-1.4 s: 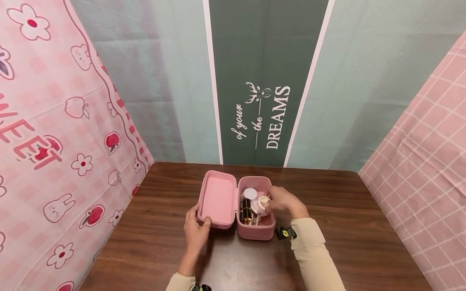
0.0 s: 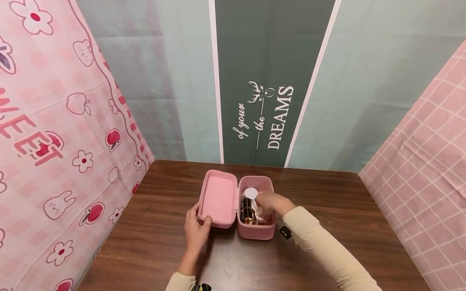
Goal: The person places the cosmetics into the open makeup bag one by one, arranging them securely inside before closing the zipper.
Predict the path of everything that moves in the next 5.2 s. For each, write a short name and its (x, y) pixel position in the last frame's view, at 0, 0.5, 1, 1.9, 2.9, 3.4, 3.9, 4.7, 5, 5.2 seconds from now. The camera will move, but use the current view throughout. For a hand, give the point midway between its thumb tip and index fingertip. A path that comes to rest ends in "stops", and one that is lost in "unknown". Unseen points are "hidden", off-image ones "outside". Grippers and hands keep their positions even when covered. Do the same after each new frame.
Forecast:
left hand: (207, 212) (207, 212) (209, 211) (214, 215) (218, 213) (214, 204) (222, 199) (255, 200) (263, 204) (269, 207)
right hand: (269, 216) (270, 217) (262, 209) (275, 216) (272, 222) stops

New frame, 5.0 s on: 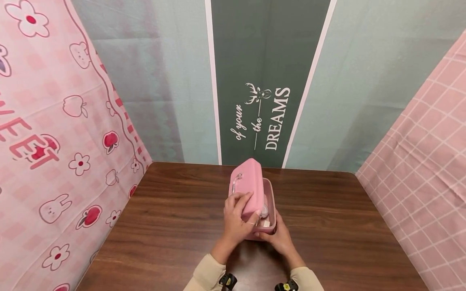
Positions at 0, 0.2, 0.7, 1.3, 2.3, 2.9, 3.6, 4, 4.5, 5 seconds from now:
left hand: (261, 204) (267, 208) (277, 219) (278, 219) (246, 219) (240, 215) (238, 219) (237, 223) (232, 221) (230, 224)
right hand: (270, 222) (271, 223) (274, 227) (275, 229) (284, 213) (257, 209) (255, 203) (254, 201) stops

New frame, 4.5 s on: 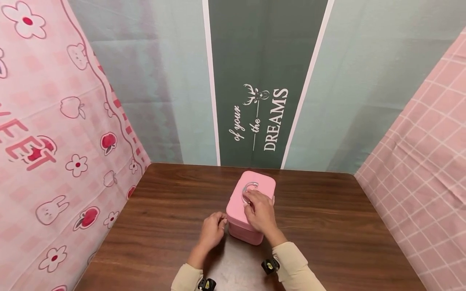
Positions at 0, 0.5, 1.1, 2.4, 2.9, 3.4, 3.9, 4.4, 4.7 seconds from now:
right hand: (250, 201) (249, 201) (248, 200) (245, 198) (246, 194) (246, 192) (246, 193) (245, 189) (247, 186)

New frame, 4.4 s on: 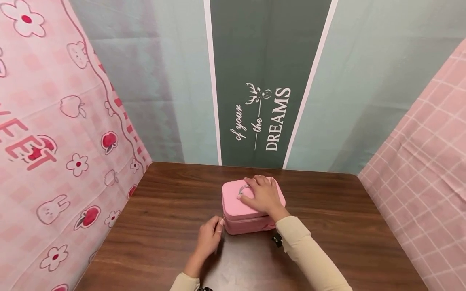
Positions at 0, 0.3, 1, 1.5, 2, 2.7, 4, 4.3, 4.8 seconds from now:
left hand: (227, 226) (226, 224) (228, 221) (225, 221) (226, 222) (226, 222) (241, 233) (235, 231) (234, 231)
right hand: (246, 189) (248, 187) (249, 185) (252, 189) (257, 187) (259, 184) (265, 190) (271, 196) (254, 182)

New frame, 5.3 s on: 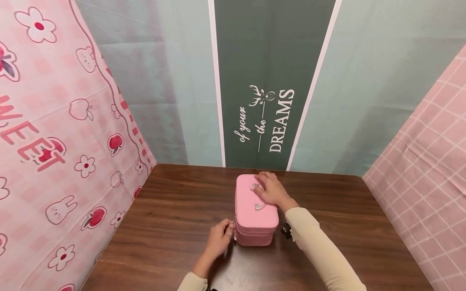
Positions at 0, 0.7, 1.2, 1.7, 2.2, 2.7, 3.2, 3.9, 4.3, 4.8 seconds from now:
right hand: (259, 183) (270, 182) (253, 186) (244, 197) (245, 192) (248, 191) (245, 195) (247, 187) (250, 183) (251, 187)

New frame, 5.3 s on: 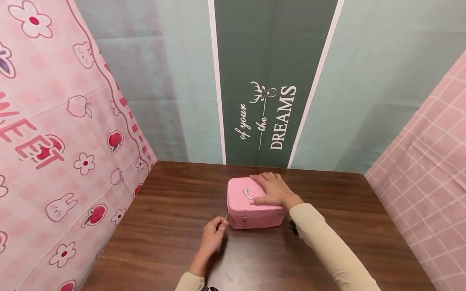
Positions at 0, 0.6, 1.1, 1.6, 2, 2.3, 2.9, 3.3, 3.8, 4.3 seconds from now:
left hand: (231, 226) (232, 224) (239, 226) (238, 221) (241, 214) (251, 210) (251, 205) (251, 199) stops
right hand: (255, 190) (256, 188) (258, 188) (262, 187) (286, 189) (289, 191) (293, 198) (295, 214) (285, 226) (290, 227)

